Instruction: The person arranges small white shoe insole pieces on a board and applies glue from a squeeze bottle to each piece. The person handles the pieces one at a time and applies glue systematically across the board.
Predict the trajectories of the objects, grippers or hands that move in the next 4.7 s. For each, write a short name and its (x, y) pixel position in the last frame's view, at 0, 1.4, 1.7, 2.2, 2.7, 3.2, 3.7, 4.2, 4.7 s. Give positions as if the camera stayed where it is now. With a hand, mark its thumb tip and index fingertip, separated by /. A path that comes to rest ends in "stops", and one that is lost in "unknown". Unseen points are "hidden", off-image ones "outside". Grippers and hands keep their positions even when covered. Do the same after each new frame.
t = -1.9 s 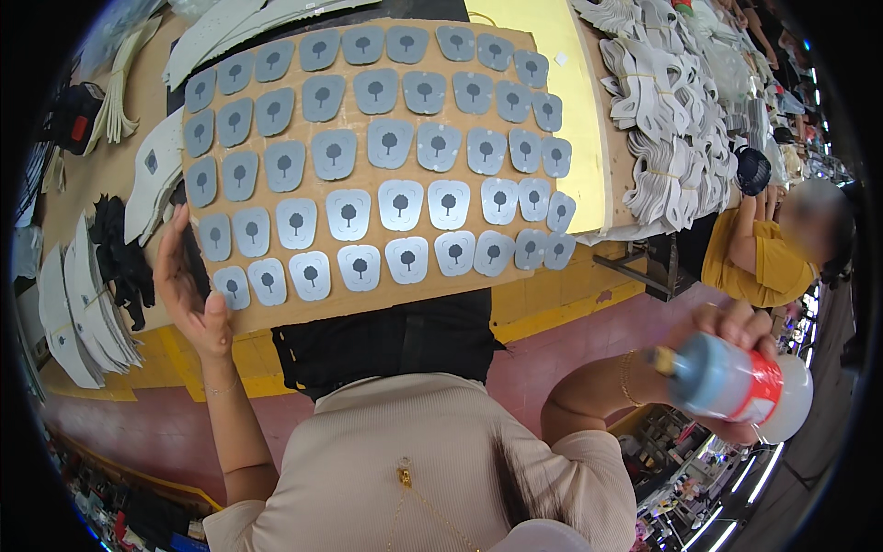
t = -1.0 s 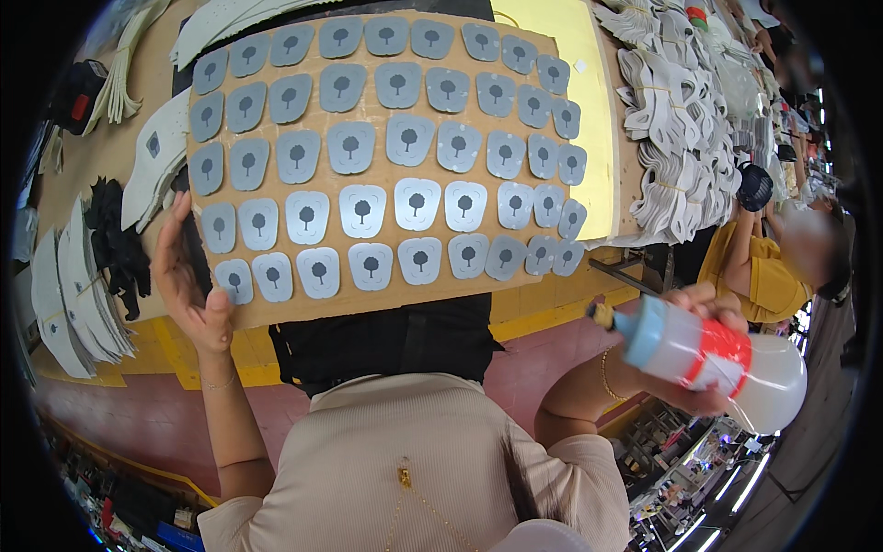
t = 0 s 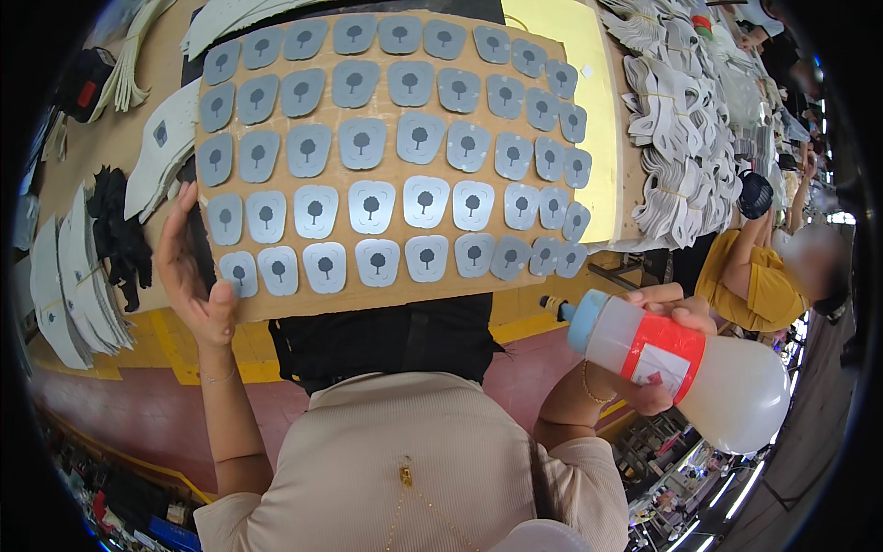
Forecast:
translucent squeeze bottle with red label and blue cap: (679, 364) (644, 322) (655, 326) (665, 317) (711, 340) (726, 363) (638, 344) (683, 355) (629, 312)
right hand: (647, 394)/(677, 304) (573, 346)/(632, 254) (588, 362)/(647, 260) (601, 334)/(656, 252) (699, 377)/(717, 288) (680, 429)/(761, 316) (565, 385)/(633, 274) (644, 414)/(707, 292) (546, 358)/(611, 238)

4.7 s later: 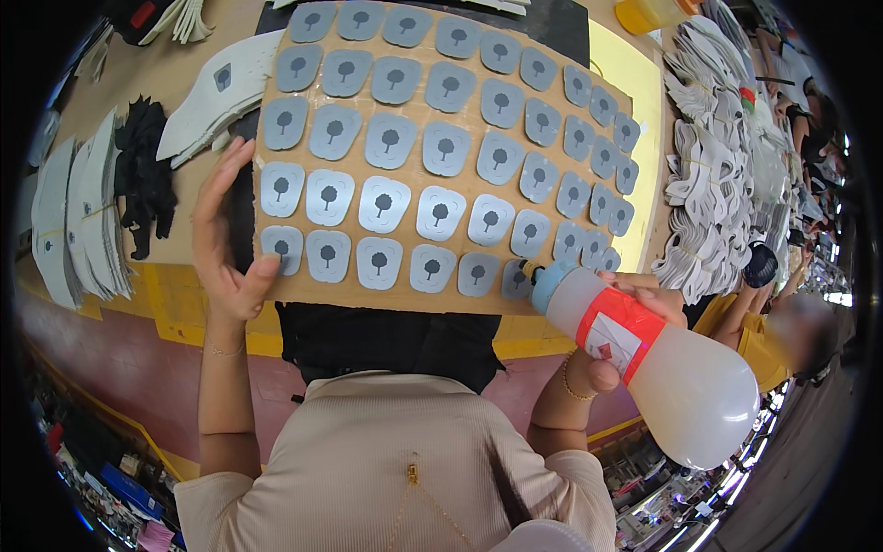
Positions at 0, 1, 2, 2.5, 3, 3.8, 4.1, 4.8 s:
translucent squeeze bottle with red label and blue cap: (651, 356) (714, 438) (741, 522) (762, 500) (782, 474) (755, 403) (719, 381) (647, 350)
black cloth: (146, 171) (146, 171) (146, 171) (146, 171) (109, 189) hidden hidden (143, 167)
left hand: (277, 255)/(237, 157) (277, 250)/(239, 156) (277, 255)/(238, 156) (209, 188)/(173, 141) (102, 219)/(89, 183) unknown
right hand: (578, 385)/(645, 289) (679, 517)/(748, 420) unknown

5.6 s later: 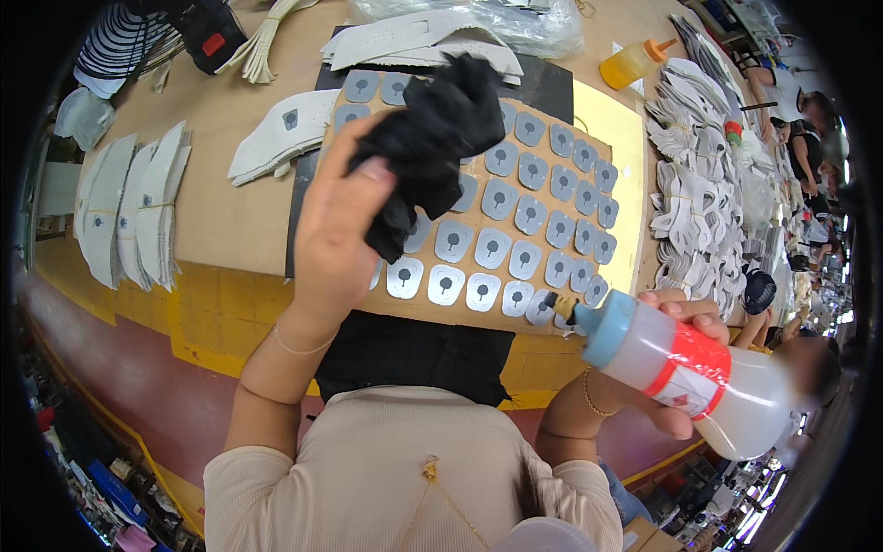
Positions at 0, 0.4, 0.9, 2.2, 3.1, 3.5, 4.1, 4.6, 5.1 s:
translucent squeeze bottle with red label and blue cap: (690, 373) (704, 334) (641, 350) (613, 372) (642, 388) (612, 388) (749, 366) (734, 189) (631, 67)
black cloth: (430, 145) (364, 171) (222, 169) stops
left hand: (376, 176)/(424, 135) (248, 182)/(306, 143) (180, 187)/(189, 165) (186, 190)/(191, 166) (180, 191)/(191, 168) (185, 190)/(193, 168) (183, 192)/(192, 169) (189, 183)/(194, 174) (190, 184)/(195, 174)
right hand: (663, 458)/(709, 314) (707, 406)/(719, 286) (602, 389)/(634, 295) (540, 395)/(601, 313) (613, 442)/(631, 343) (537, 413)/(601, 333) (757, 434)/(759, 326) (694, 160)/(713, 147) (572, 71)/(596, 60)

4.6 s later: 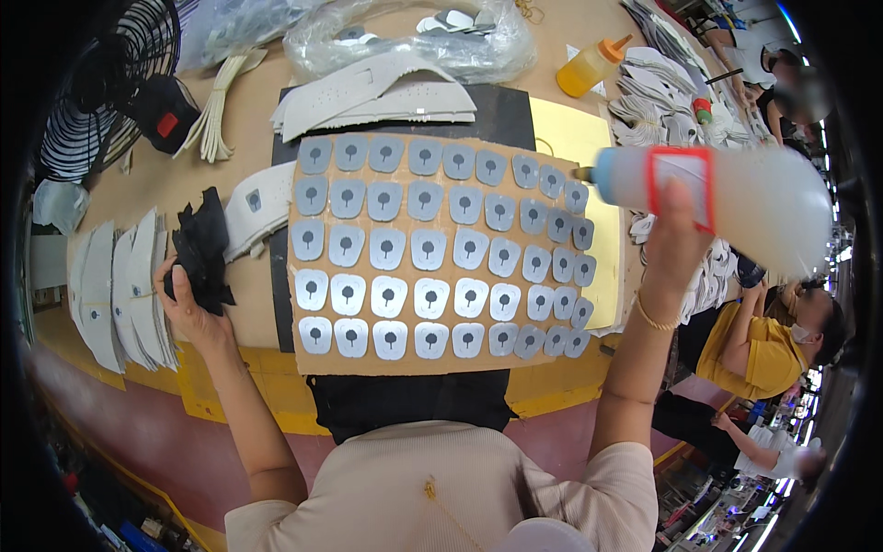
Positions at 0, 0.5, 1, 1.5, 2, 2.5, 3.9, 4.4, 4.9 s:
translucent squeeze bottle with red label and blue cap: (711, 197) (589, 84) (609, 88) (712, 125) (590, 112) (585, 107) (724, 188) (708, 210) (710, 203)
black cloth: (203, 253) (205, 253) (206, 252) (206, 254) (207, 254) (207, 253) (204, 227) stops
left hand: (173, 270)/(176, 258) (175, 271)/(177, 258) (176, 271)/(180, 258) (177, 274)/(182, 261) (178, 274)/(182, 261) (178, 275)/(182, 260) (412, 180)/(414, 145) (451, 174)/(444, 160) (445, 146)/(438, 146)
right hand: (665, 176)/(684, 153) (526, 102)/(551, 82) (544, 106)/(570, 84) (682, 110)/(699, 83) (523, 138)/(553, 107) (520, 133)/(551, 101) (777, 218)/(716, 140) (742, 230)/(689, 176) (730, 212)/(681, 163)

